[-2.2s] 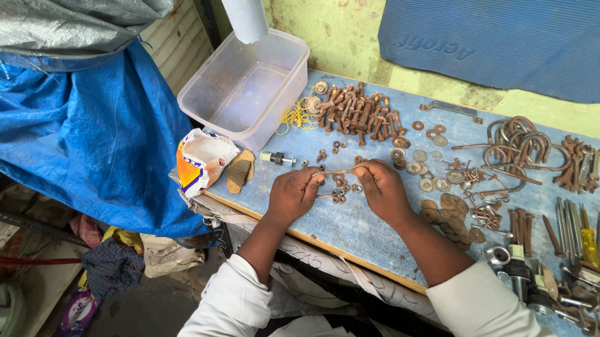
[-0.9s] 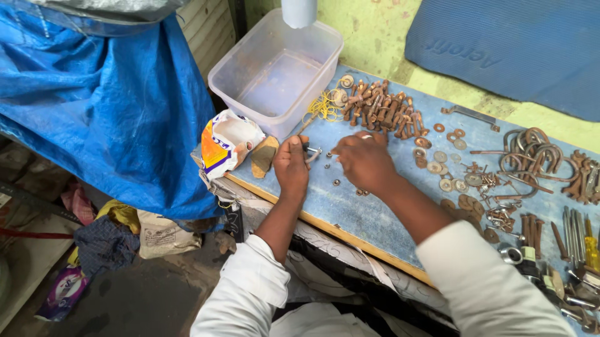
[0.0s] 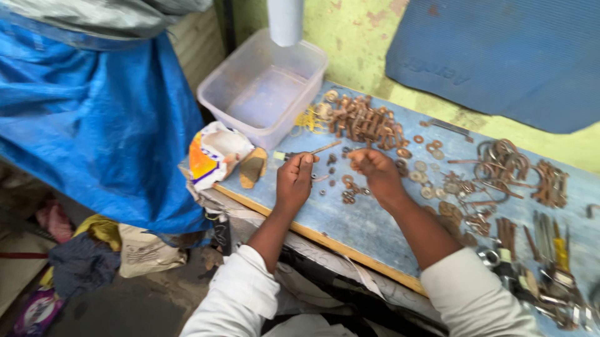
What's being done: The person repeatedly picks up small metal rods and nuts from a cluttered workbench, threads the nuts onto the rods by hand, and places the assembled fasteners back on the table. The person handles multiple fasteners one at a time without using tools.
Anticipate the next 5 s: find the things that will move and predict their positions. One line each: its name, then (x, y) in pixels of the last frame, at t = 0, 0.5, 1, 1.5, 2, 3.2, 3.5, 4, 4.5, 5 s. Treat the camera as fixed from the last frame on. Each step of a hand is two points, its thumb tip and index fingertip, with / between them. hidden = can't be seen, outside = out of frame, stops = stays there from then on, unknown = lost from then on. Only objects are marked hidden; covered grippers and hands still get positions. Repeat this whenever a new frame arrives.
rusty threaded hook rod: (321, 150) (349, 174) (350, 175) (349, 176) (350, 175) (349, 175) (351, 174) (350, 176) (352, 182) (351, 183)
small rusty nut: (350, 155) (372, 175) (370, 176) (368, 177) (369, 176) (369, 177) (376, 173) (369, 177) (372, 185) (371, 185)
left hand: (310, 155)/(317, 159) (339, 177)/(337, 175) (341, 177)/(339, 176) (341, 178)/(339, 176) (342, 178)/(338, 177) (341, 178)/(338, 178) (340, 177)/(337, 176) (342, 179)/(339, 177) (345, 185)/(341, 180) (346, 185)/(341, 181)
right hand: (358, 156)/(350, 156) (383, 179)/(375, 171) (377, 180)/(372, 174) (371, 183)/(367, 172) (371, 182)/(368, 171) (369, 182)/(367, 172) (379, 177)/(378, 168) (370, 184)/(369, 173) (377, 178)/(369, 191) (378, 180)/(367, 193)

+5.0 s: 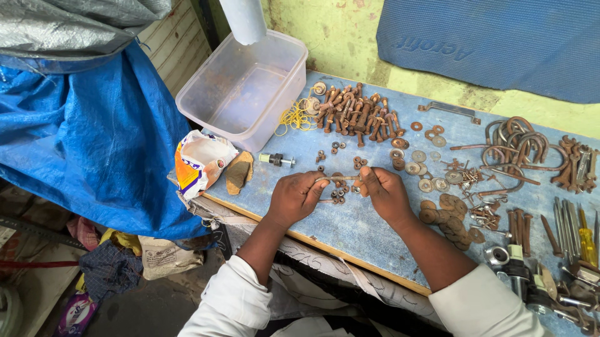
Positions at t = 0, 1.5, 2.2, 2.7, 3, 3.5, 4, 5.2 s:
rusty threaded hook rod: (336, 178) (334, 174) (335, 176) (335, 177) (335, 177) (334, 172) (334, 174) (354, 185)
left hand: (327, 182)/(324, 177) (324, 178)/(322, 176) (325, 179)/(322, 177) (327, 179)/(323, 176) (327, 179)/(325, 173) (327, 175)/(326, 172) (328, 178)/(326, 173) (342, 184)/(349, 176)
right hand: (365, 172)/(357, 186) (353, 180)/(353, 169) (357, 180)/(355, 177) (352, 182)/(357, 178) (355, 181)/(359, 182) (361, 175)/(354, 171) (362, 177)/(358, 172) (387, 154)/(385, 187)

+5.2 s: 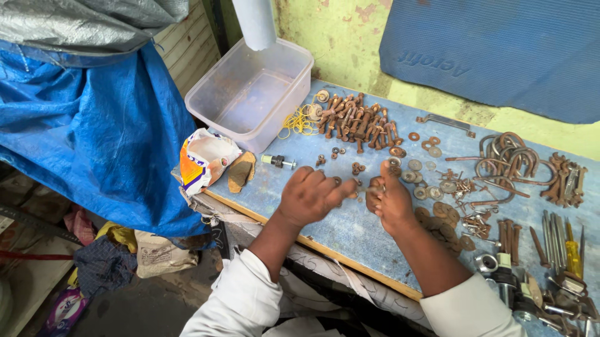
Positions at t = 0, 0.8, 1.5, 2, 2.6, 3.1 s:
rusty threaded hook rod: (356, 189) (334, 162) (300, 153) (322, 174) (333, 175) (333, 174)
left hand: (345, 188)/(353, 180) (323, 167)/(321, 167) (288, 160)/(298, 163) (310, 176)/(311, 175) (321, 179)/(321, 177) (319, 178)/(319, 176)
right hand: (388, 162)/(384, 194) (386, 163)/(397, 171) (326, 202)/(315, 191) (360, 174)/(357, 165) (357, 175)/(354, 166) (356, 177)/(353, 168)

